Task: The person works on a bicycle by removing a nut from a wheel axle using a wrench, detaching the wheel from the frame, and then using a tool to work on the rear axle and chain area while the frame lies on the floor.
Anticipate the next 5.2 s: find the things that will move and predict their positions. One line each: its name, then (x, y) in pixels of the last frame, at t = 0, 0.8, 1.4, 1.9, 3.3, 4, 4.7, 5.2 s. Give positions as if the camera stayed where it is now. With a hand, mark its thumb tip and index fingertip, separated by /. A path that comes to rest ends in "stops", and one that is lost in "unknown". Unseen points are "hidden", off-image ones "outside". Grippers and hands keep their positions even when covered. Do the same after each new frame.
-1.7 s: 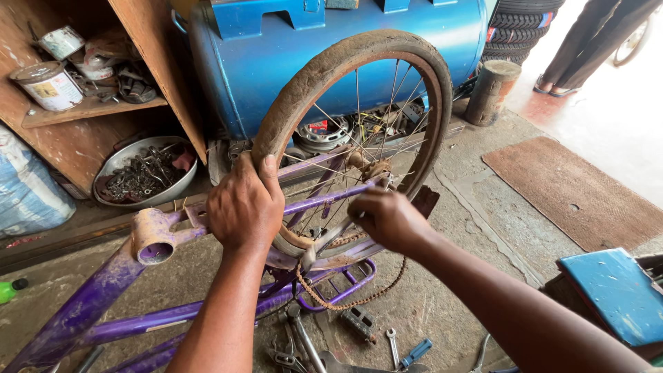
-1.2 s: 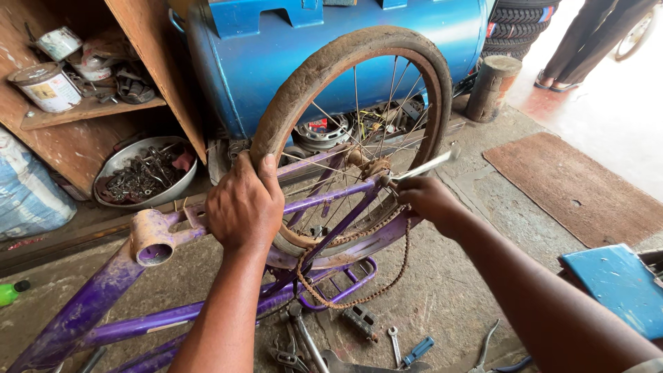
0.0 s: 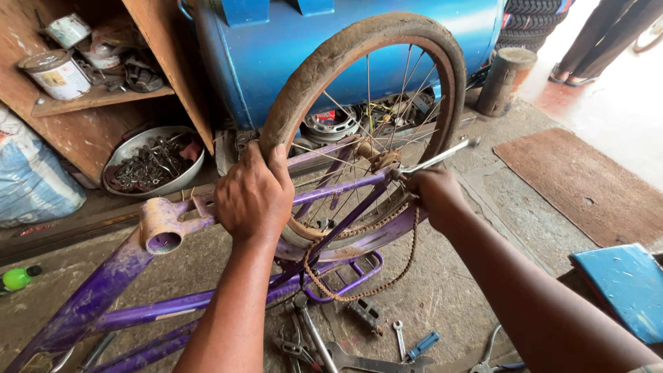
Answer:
silver ring wrench: (435, 160) (402, 185) (351, 162) (430, 179) (448, 131) (351, 210) (434, 175) (416, 114)
right hand: (410, 182)/(407, 184) (402, 214)/(389, 206) (372, 180)/(369, 170) (414, 205)/(407, 191) (425, 161)/(423, 154) (342, 223)/(334, 206) (424, 190)/(419, 189) (423, 123)/(419, 93)

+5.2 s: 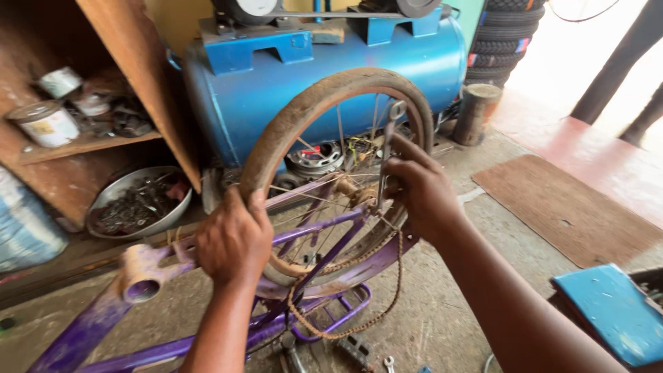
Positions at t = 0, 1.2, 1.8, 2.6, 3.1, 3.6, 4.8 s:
silver ring wrench: (386, 155) (414, 152) (364, 247) (331, 217) (417, 204) (345, 202) (327, 225)
left hand: (256, 190)/(241, 201) (257, 191)/(241, 201) (255, 191)/(241, 203) (258, 192)/(243, 202) (259, 191)/(244, 204) (259, 192)/(245, 202) (275, 213)/(239, 207)
right hand: (393, 164)/(388, 136) (391, 184)/(399, 167) (359, 266)/(350, 257) (349, 233)/(343, 215) (409, 225)/(404, 224) (349, 222)/(343, 200) (329, 248)/(322, 218)

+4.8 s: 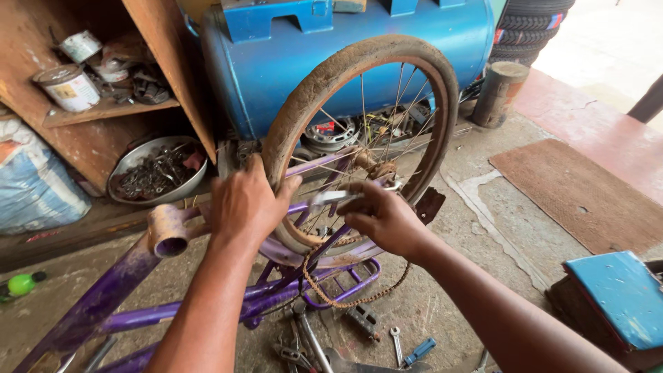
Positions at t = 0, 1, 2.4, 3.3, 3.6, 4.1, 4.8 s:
silver ring wrench: (347, 194) (388, 162) (385, 211) (370, 222) (435, 171) (347, 198) (432, 125)
left hand: (296, 180)/(260, 173) (280, 183)/(248, 184) stops
right hand: (348, 216)/(341, 187) (379, 179)/(375, 151) (365, 256)/(356, 234) (350, 254)/(342, 230) (414, 190)/(409, 191) (356, 216)/(348, 197) (417, 155)/(414, 141)

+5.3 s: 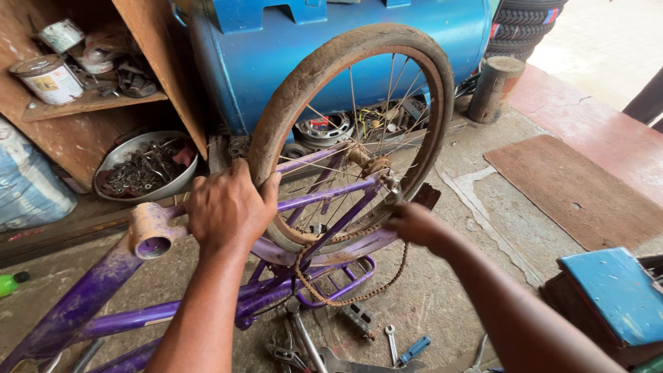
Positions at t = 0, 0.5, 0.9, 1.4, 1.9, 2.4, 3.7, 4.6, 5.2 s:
silver ring wrench: (396, 199) (418, 124) (380, 214) (432, 121) (394, 202) (395, 156) (396, 202) (399, 198) (413, 130)
right hand: (383, 224)/(380, 210) (396, 156)/(402, 136) (366, 246)/(362, 224) (419, 150)/(418, 139) (385, 235)/(377, 214) (382, 175)/(381, 153) (391, 230)/(386, 210) (389, 218)/(385, 214) (397, 167)/(391, 164)

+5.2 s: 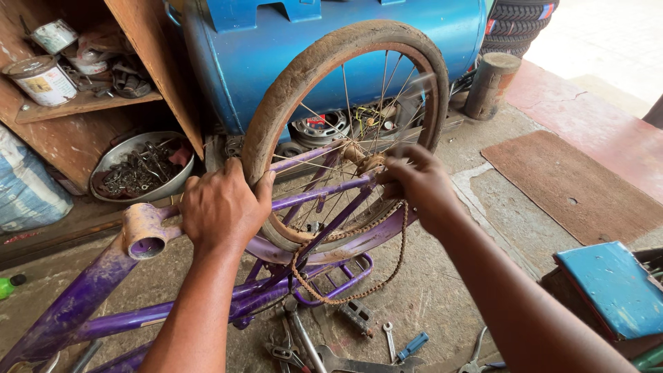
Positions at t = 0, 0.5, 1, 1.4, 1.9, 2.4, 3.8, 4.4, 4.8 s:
silver ring wrench: (406, 124) (398, 190) (379, 141) (333, 171) (302, 172) (301, 172) (299, 173) (281, 210) (287, 214)
small axle nut: hidden hidden hidden (393, 173) (383, 179) (383, 178) (392, 188) hidden hidden
left hand: (271, 175)/(237, 185) (269, 176)/(235, 183) (311, 174)/(278, 152) (338, 167)/(330, 190) (309, 159)/(305, 176) (309, 158)/(306, 175) (307, 161)/(304, 176) (299, 186)/(291, 209) (305, 195)/(296, 217)
right hand: (391, 162)/(385, 159) (388, 197)/(386, 199) (370, 148)/(379, 164) (397, 154)/(398, 159) (384, 184)/(384, 190) (381, 176)/(386, 180) (396, 181)/(396, 182) (369, 268)/(371, 273) (398, 306)/(390, 302)

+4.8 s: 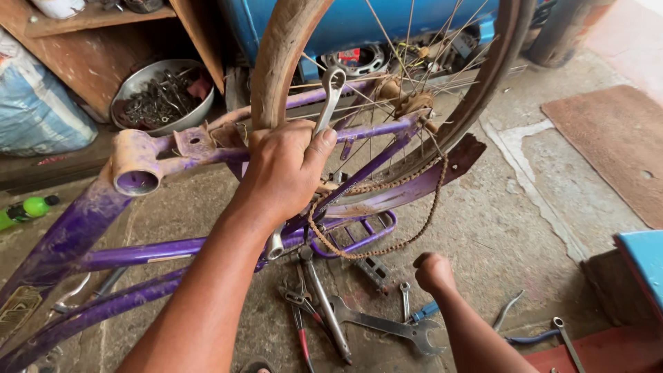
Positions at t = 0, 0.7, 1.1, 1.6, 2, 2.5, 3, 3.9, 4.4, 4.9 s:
silver ring wrench: (306, 155) (341, 99) (388, 61) (345, 105) (395, 122) (419, 181) (500, 218) (398, 303) (358, 302) (424, 222)
purple bicycle frame with rear wheel: (300, 147) (298, 151) (235, 170) (206, 165) (249, 163) (287, 174) (304, 198) (73, 292) (193, 249) (237, 248)
left hand: (330, 132)/(317, 161) (342, 42)/(356, 96) outside outside/(82, 174) (81, 125)/(104, 115) (140, 132)/(152, 134) (158, 173)/(160, 178) outside (147, 273)/(153, 285) (204, 292)/(221, 291)
right hand: (424, 270)/(416, 264) (355, 124)/(343, 101) (365, 74)/(362, 84) (327, 109)/(334, 114) (377, 129)/(379, 144) (399, 182)/(392, 169) (499, 260)/(504, 277) outside/(349, 274) (331, 331)/(341, 284) (382, 222)/(387, 228)

